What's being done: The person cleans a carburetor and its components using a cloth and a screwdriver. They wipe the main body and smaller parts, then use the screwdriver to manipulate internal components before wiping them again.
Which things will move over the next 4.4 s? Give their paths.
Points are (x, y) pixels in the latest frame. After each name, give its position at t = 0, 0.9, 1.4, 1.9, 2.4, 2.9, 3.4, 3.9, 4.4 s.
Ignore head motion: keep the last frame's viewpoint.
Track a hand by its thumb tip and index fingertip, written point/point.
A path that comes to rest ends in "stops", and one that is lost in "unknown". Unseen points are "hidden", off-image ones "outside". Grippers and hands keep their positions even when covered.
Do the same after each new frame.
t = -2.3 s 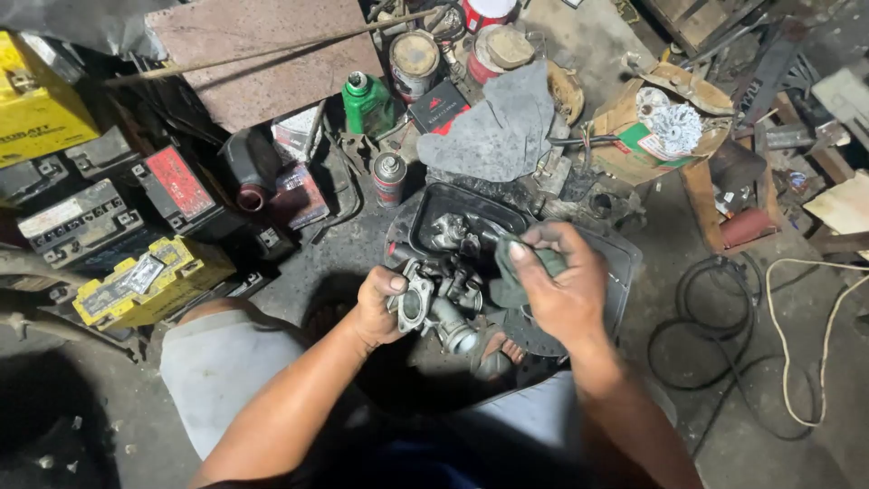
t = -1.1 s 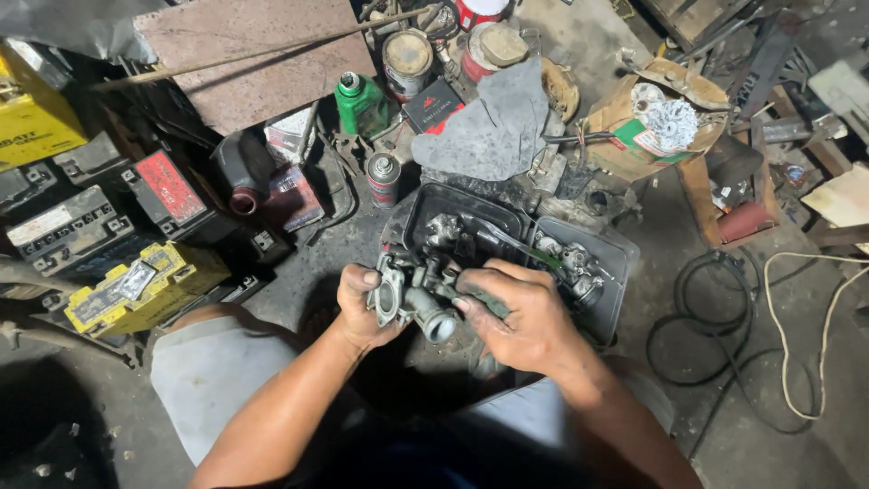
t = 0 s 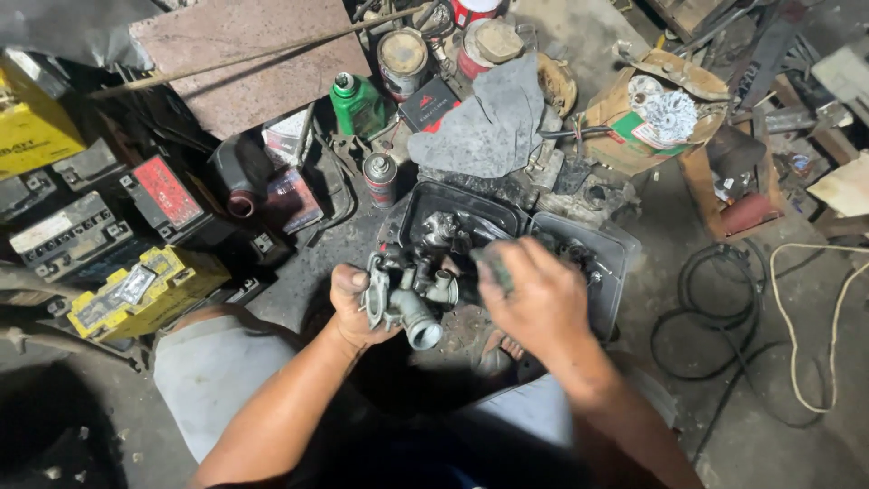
metal carburetor body: (407, 296) (430, 307) (431, 304) (433, 302) (435, 299) (429, 299) (426, 299) (425, 291) (423, 290)
dark green cloth: (497, 268) (486, 299) (478, 295) (473, 294) (502, 291) (478, 290) (476, 287) (513, 299) (478, 313)
left hand: (365, 285)/(418, 272) (401, 295)/(435, 262) (423, 308)/(442, 258) (428, 306)/(439, 257) (423, 297)/(442, 251) (422, 303)/(437, 251) (411, 303)/(430, 254) (420, 333)/(432, 248) (435, 323)/(418, 240)
right hand: (479, 270)/(490, 255) (463, 291)/(463, 283) (450, 302)/(461, 285) (457, 296)/(462, 278) (485, 288)/(483, 275) (458, 293)/(460, 283) (453, 286)/(454, 278) (491, 273)/(494, 264) (453, 297)/(450, 296)

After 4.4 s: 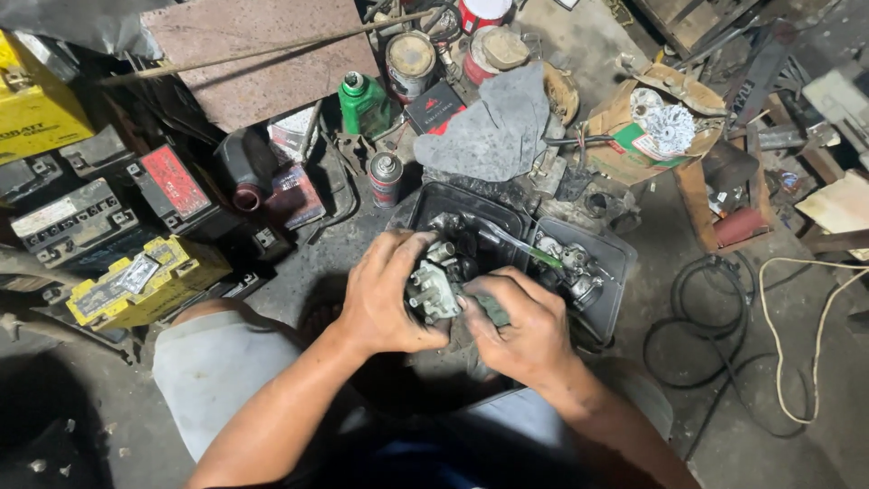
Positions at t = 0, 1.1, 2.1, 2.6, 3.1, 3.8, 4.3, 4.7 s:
metal carburetor body: (434, 287) (455, 334) (452, 314) (447, 302) (448, 304) (420, 289) (397, 267) (383, 256)
dark green cloth: (492, 310) (509, 315) (488, 291) (520, 294) (520, 291) (523, 336) (504, 339) (482, 371)
left hand: (445, 320)/(432, 237) (440, 364)/(467, 284) (431, 342)/(461, 289) (439, 338)/(436, 271) (443, 339)/(440, 271) (424, 327)/(397, 249) (407, 302)/(369, 243) (397, 289)/(354, 234)
right hand: (468, 294)/(465, 292) (488, 312)/(484, 312) (475, 304)/(459, 263) (518, 287)/(503, 255) (517, 270)/(514, 249) (535, 326)/(527, 323) (482, 310)/(488, 311) (449, 318)/(466, 288)

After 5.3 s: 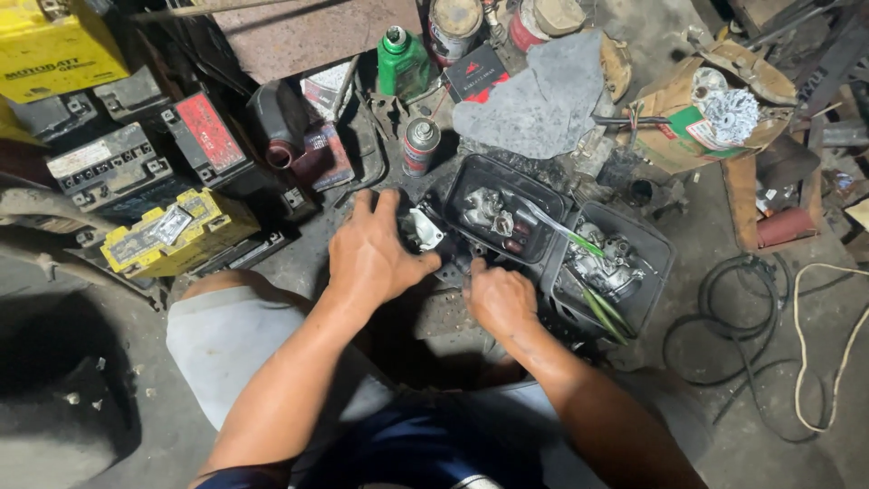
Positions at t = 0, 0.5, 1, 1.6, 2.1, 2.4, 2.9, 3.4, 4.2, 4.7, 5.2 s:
metal carburetor body: (422, 228) (446, 254) (476, 273) (480, 261) (478, 265) (478, 261) (471, 264) stops
dark green cloth: (524, 370) (544, 390) (575, 378) (575, 364) (580, 363) (584, 361) (597, 352) (639, 371) (644, 375) (643, 357) (653, 352)
red and black screwdriver: (464, 261) (506, 284) (585, 260) (600, 245) (618, 250) (632, 250) (648, 232) (644, 262) (633, 274) (628, 271) (642, 287)
left hand: (436, 264)/(395, 203) (446, 293)/(425, 221) (471, 313)/(467, 240) (484, 304)/(456, 237) (482, 308)/(458, 246) (481, 295)/(455, 240) (471, 281)/(455, 237) (484, 277)/(447, 230) (493, 268)/(446, 225) (493, 268)/(445, 228) (491, 260)/(442, 230)
right hand: (466, 296)/(479, 270) (531, 352)/(537, 342) (579, 333)/(581, 329) (577, 322)/(581, 316) (582, 319)/(586, 312) (583, 313)/(588, 309) (605, 301)/(608, 299) (635, 335)/(642, 347) (629, 330)/(638, 339) (635, 316)/(640, 322) (650, 303)/(670, 303)

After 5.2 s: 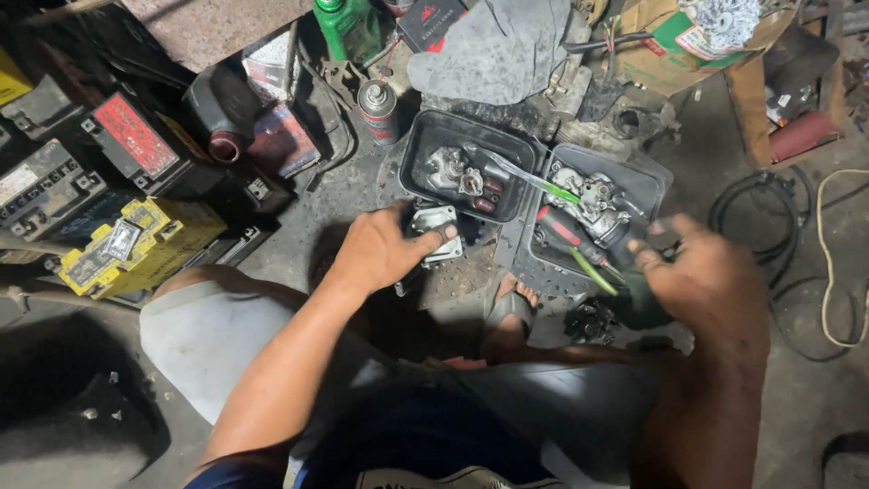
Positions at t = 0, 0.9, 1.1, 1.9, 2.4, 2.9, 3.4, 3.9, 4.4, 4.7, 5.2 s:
dark green cloth: (641, 302) (660, 286) (655, 283) (664, 303) (608, 321) (549, 271) (377, 164) (349, 148) (387, 58) (429, 118) (433, 119)
left hand: (452, 228)/(403, 202) (457, 256)/(410, 201) (453, 258)/(410, 196) (445, 260)/(404, 189) (563, 371)/(571, 274) (505, 271)/(529, 218) (336, 143)/(358, 130) (309, 120)/(323, 98) (390, 102)/(401, 61) (405, 139)/(408, 112) (438, 159)/(430, 124)
right hand: (633, 249)/(658, 245) (707, 219)/(718, 218) (685, 216)/(708, 209) (710, 259)/(719, 243) (674, 280)/(664, 258) (583, 253)/(586, 233) (463, 274)/(465, 237) (469, 305)/(459, 268) (475, 307)/(469, 268) stops

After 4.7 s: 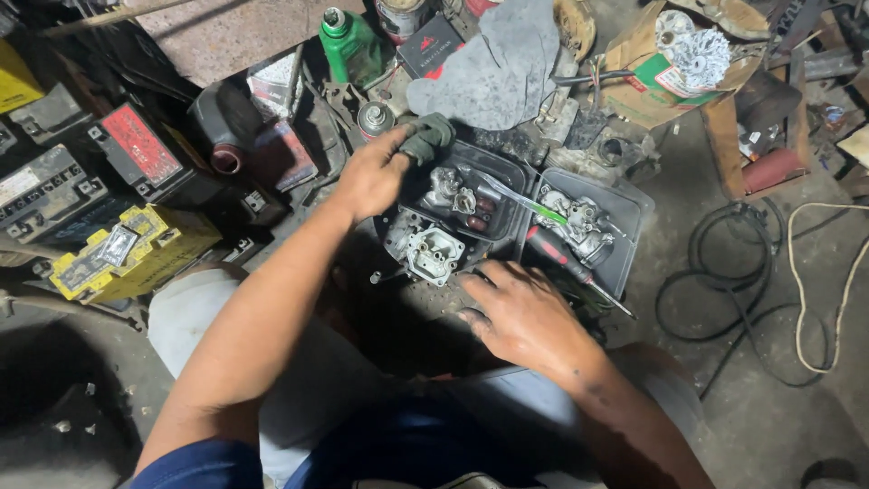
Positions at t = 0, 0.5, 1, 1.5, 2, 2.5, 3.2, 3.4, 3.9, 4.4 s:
dark green cloth: (426, 139) (430, 139) (394, 129) (391, 159) (407, 169) hidden hidden hidden (391, 180) (391, 180)
left hand: (403, 157)/(406, 132) (434, 176)/(427, 144) (372, 146)/(372, 126) (376, 166)/(384, 156) (421, 180)/(413, 152) (433, 183)/(433, 155) (438, 177)/(433, 150) (434, 171)/(428, 142) (470, 217)/(482, 191) (504, 204)/(487, 213)
right hand: (468, 319)/(461, 284) (468, 319)/(462, 283) (473, 320)/(467, 282) (484, 304)/(480, 269) (526, 234)/(538, 205) (556, 213)/(580, 191) (614, 239)/(642, 224) (625, 222)/(636, 223) (539, 226)/(548, 202) (542, 215)/(559, 200)

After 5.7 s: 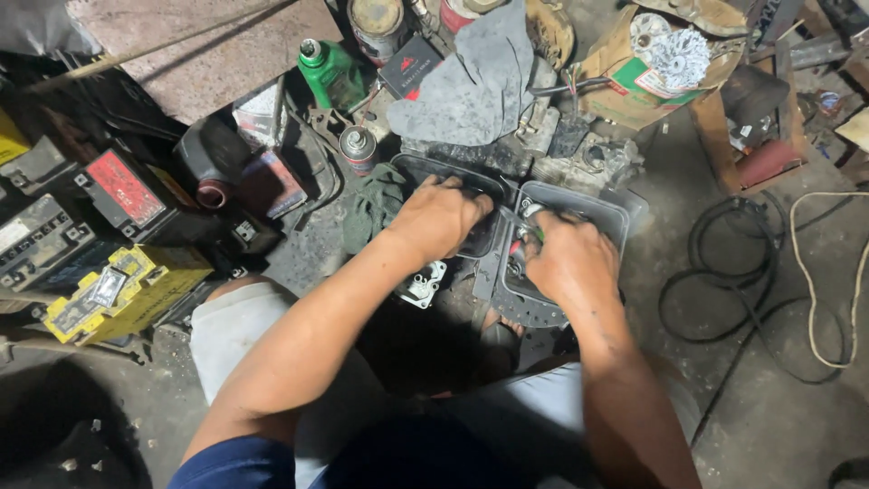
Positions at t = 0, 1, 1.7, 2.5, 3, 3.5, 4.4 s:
green and clear toothbrush: (521, 224) (532, 201) (526, 198) (508, 215) (512, 203) (516, 197) (523, 193)
brown carburetor float: hidden (459, 172) (457, 191) (460, 209) (459, 206) (454, 191) (462, 191)
left hand: (461, 228)/(482, 207) (463, 192)/(457, 164) (469, 214)/(455, 168) (461, 230)/(460, 184) (460, 221)/(463, 178) (452, 211)/(448, 179) (467, 205)/(456, 187)
right hand: (530, 249)/(534, 232) (565, 227)/(559, 214) (568, 224)/(561, 219) (535, 227)/(543, 225) (548, 215)/(555, 213) (549, 208)/(554, 207) (548, 206)/(556, 211)

